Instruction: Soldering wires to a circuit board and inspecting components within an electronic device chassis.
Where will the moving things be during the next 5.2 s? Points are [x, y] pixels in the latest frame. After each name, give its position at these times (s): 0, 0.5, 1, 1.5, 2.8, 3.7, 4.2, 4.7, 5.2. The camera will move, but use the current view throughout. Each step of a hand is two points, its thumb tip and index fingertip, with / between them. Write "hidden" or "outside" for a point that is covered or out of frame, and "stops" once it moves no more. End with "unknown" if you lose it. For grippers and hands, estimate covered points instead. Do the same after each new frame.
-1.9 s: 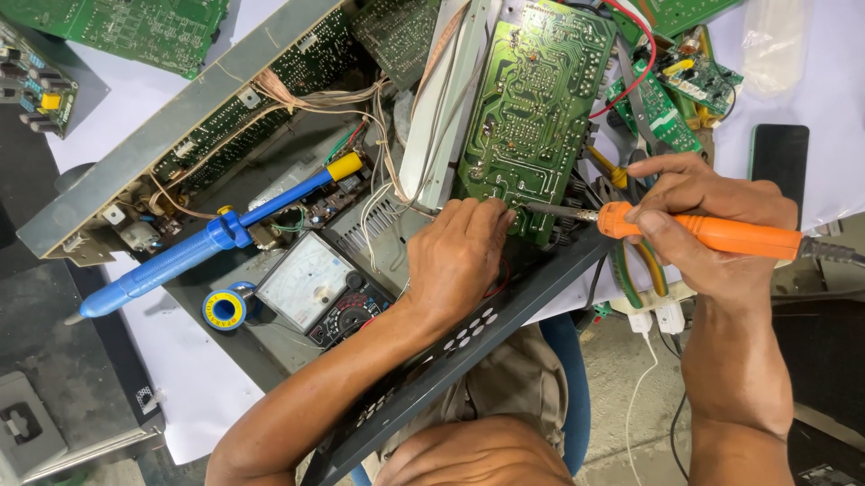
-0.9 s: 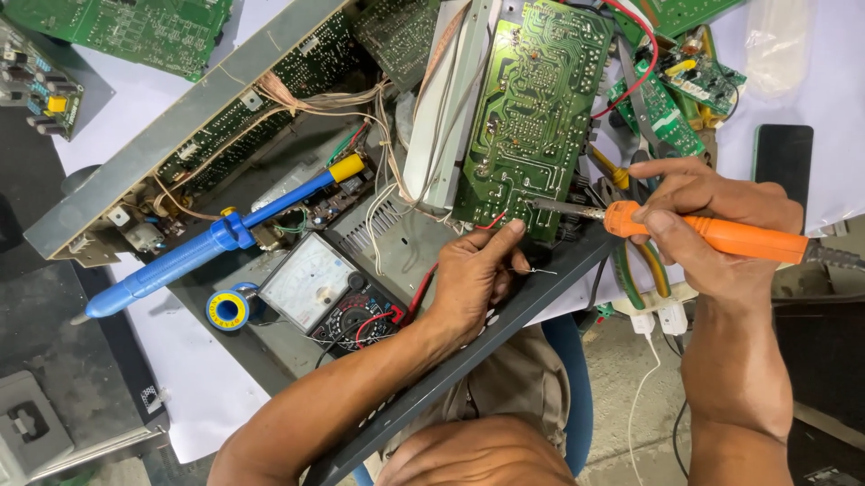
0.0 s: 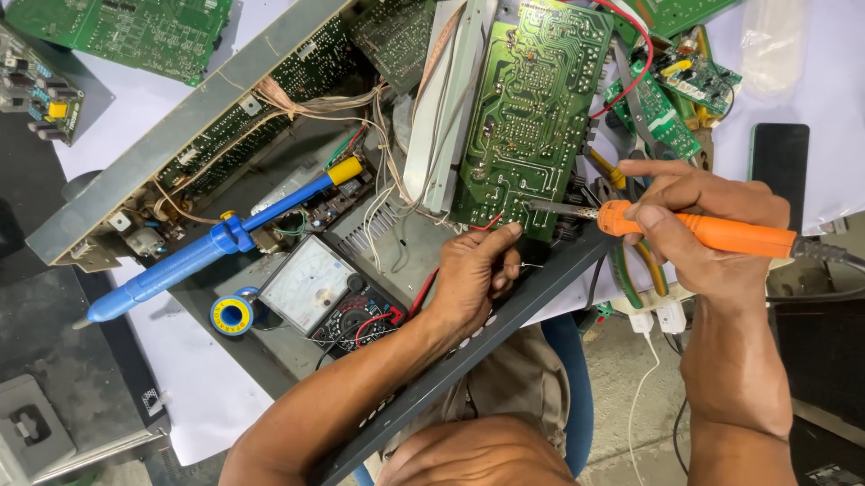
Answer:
orange soldering iron: [673, 227] [675, 228] [679, 211] [585, 247] [689, 192] [681, 194] [681, 198] [680, 200] [679, 205]
thin red wire: [488, 224] [488, 224] [488, 224] hidden [508, 273] stops
short piece of solder wire: [527, 266] [527, 265] [518, 281] hidden hidden hidden hidden hidden hidden
left hand: [520, 224]/[508, 262] [518, 225]/[513, 261] [500, 247]/[507, 263] [516, 224]/[525, 221] [500, 214]/[498, 206] [500, 210]/[498, 200] [499, 210]/[495, 204] stops
right hand: [641, 207]/[642, 218] [648, 215]/[646, 216] [670, 230]/[673, 203] [553, 280]/[568, 236] [672, 171]/[658, 169] [664, 180]/[649, 178] [656, 187]/[645, 182] [657, 186]/[644, 182] [653, 194]/[642, 187]

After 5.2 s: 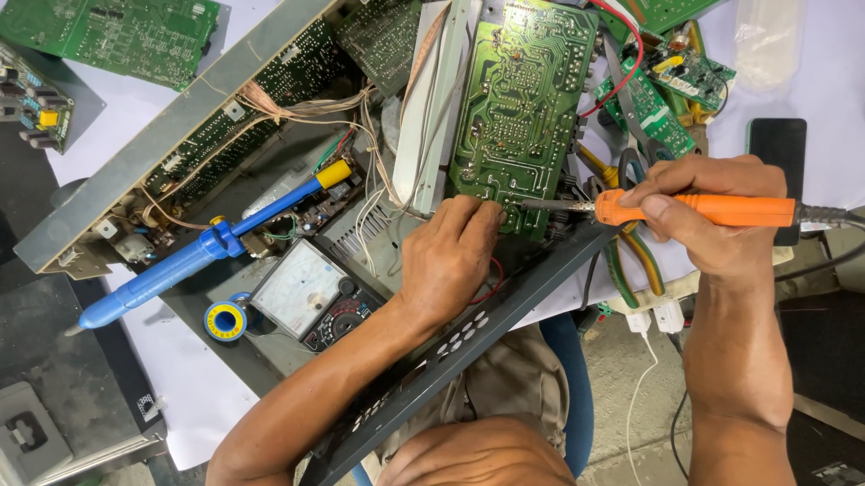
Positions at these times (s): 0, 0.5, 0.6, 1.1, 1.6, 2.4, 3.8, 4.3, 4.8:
orange soldering iron: [670, 208] [670, 206] [671, 207] [671, 209] [671, 212] [751, 155] hidden outside hidden
thin red wire: [499, 281] [470, 304] stops
left hand: [491, 210]/[490, 212] [505, 243]/[509, 249] [504, 232]/[486, 258] [511, 230]/[476, 264] [508, 227]/[479, 266] [508, 232]/[473, 261] [505, 231]/[477, 262] [507, 247]/[512, 261] [494, 225]/[487, 169]
right hand: [644, 197]/[633, 189] [645, 194]/[632, 190] [644, 195]/[631, 189] [645, 197]/[633, 192] [647, 199]/[634, 189] [737, 129]/[723, 125] unknown

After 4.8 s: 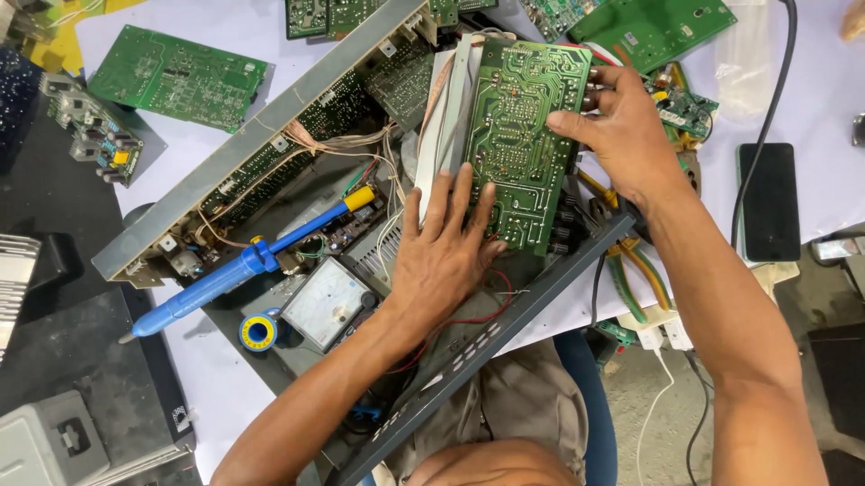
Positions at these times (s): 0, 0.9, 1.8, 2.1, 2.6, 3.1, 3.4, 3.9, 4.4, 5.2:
green circuit board with heat sink: [522, 146] [518, 144] [521, 142] [523, 145] [526, 149] [528, 151] [532, 154] [522, 159] [488, 174] [496, 170]
left hand: [502, 240]/[493, 190] [481, 216]/[463, 129] [478, 209]/[466, 131] [405, 210]/[421, 187] [391, 240]/[393, 251] [373, 227]/[383, 220] [409, 254]/[388, 250] [369, 217]/[377, 217] [400, 214]/[394, 185] [321, 343]/[319, 331]
right hand: [551, 117]/[582, 76] [549, 119]/[593, 60] [549, 118]/[591, 61] [557, 118]/[587, 74] [573, 112]/[580, 83] [580, 113]/[603, 80] [583, 116]/[596, 94] [572, 134]/[600, 79] [542, 143]/[562, 97] [528, 145]/[591, 73]

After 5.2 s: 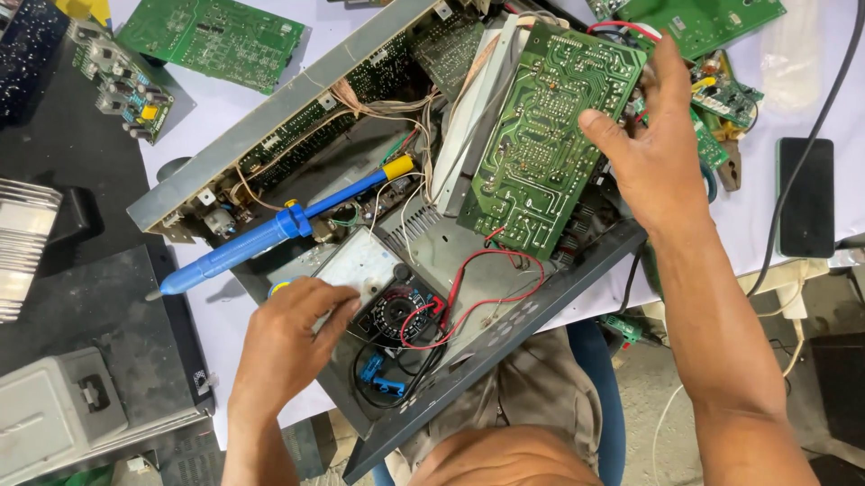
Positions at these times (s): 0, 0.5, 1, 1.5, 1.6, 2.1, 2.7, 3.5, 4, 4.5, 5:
blue capacitor: [370, 369] [373, 368] [352, 361] [345, 256] [339, 238] [355, 226] [405, 220] [512, 194] [511, 208] [506, 196] [504, 197]
left hand: [358, 306]/[356, 295] [381, 374]/[356, 355] [352, 373]/[355, 349] [348, 268]/[352, 243] [341, 252]/[346, 219] [343, 223]/[367, 217] [397, 223]/[405, 210] [503, 188]/[502, 186] [518, 216]/[520, 202] [515, 209]/[517, 179] [513, 210]/[511, 180]
right hand: [589, 111]/[660, 40] [611, 108]/[649, 58] [622, 110]/[649, 71] [631, 107]/[651, 72] [630, 107]/[647, 76] [625, 105]/[635, 84] [592, 141]/[585, 132] [525, 200]/[534, 200] [535, 204]/[540, 224] [533, 191]/[522, 190] [532, 196]/[520, 185]

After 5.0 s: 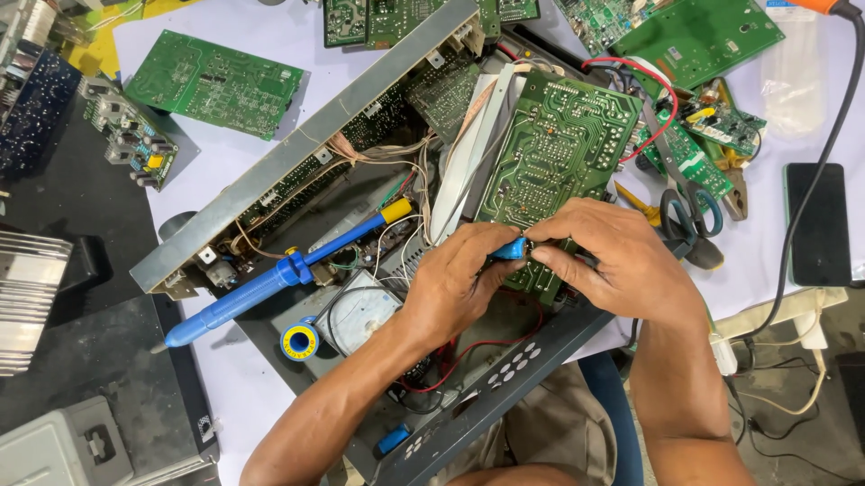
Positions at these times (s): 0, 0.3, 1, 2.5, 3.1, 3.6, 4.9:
blue capacitor: [510, 250] [512, 252] [521, 261] [452, 216] [546, 293] [487, 260] hidden
left hand: [519, 258]/[516, 231] [520, 258]/[521, 228] [532, 270]/[528, 248] [469, 223]/[454, 204] [538, 307]/[549, 262] [499, 272]/[501, 249] [522, 305]/[526, 290]
right hand: [538, 247]/[525, 236] [535, 254]/[526, 242] [539, 253]/[536, 257] [541, 216]/[515, 195] [521, 291]/[528, 241] [501, 283]/[510, 253] outside

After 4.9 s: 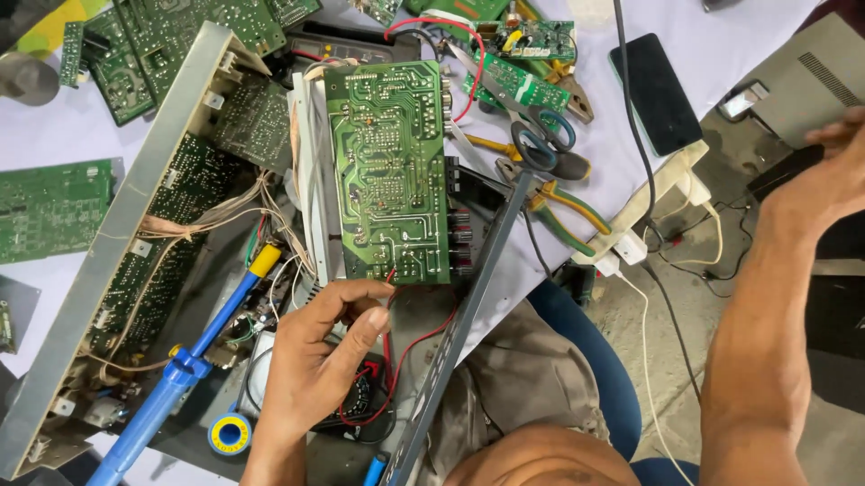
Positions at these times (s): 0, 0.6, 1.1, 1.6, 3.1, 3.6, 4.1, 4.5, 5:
green circuit board with heat sink: [387, 173] [387, 173] [387, 173] [387, 173] [387, 173] [387, 173] [386, 171] [405, 162] [406, 161]
long metal tweezers: hidden hidden hidden hidden [611, 83] [423, 252] [420, 79] [421, 104] [443, 128]
left hand: [381, 315]/[388, 294] [393, 298]/[400, 281] [337, 302]/[346, 276] [239, 377]/[240, 351] [284, 334]/[267, 302] [209, 249]/[246, 228] [297, 231]/[262, 204] [342, 230]/[290, 193] [346, 231]/[291, 191]
right hand: outside/[850, 115] [706, 307]/[704, 306] [743, 284]/[733, 275] unknown

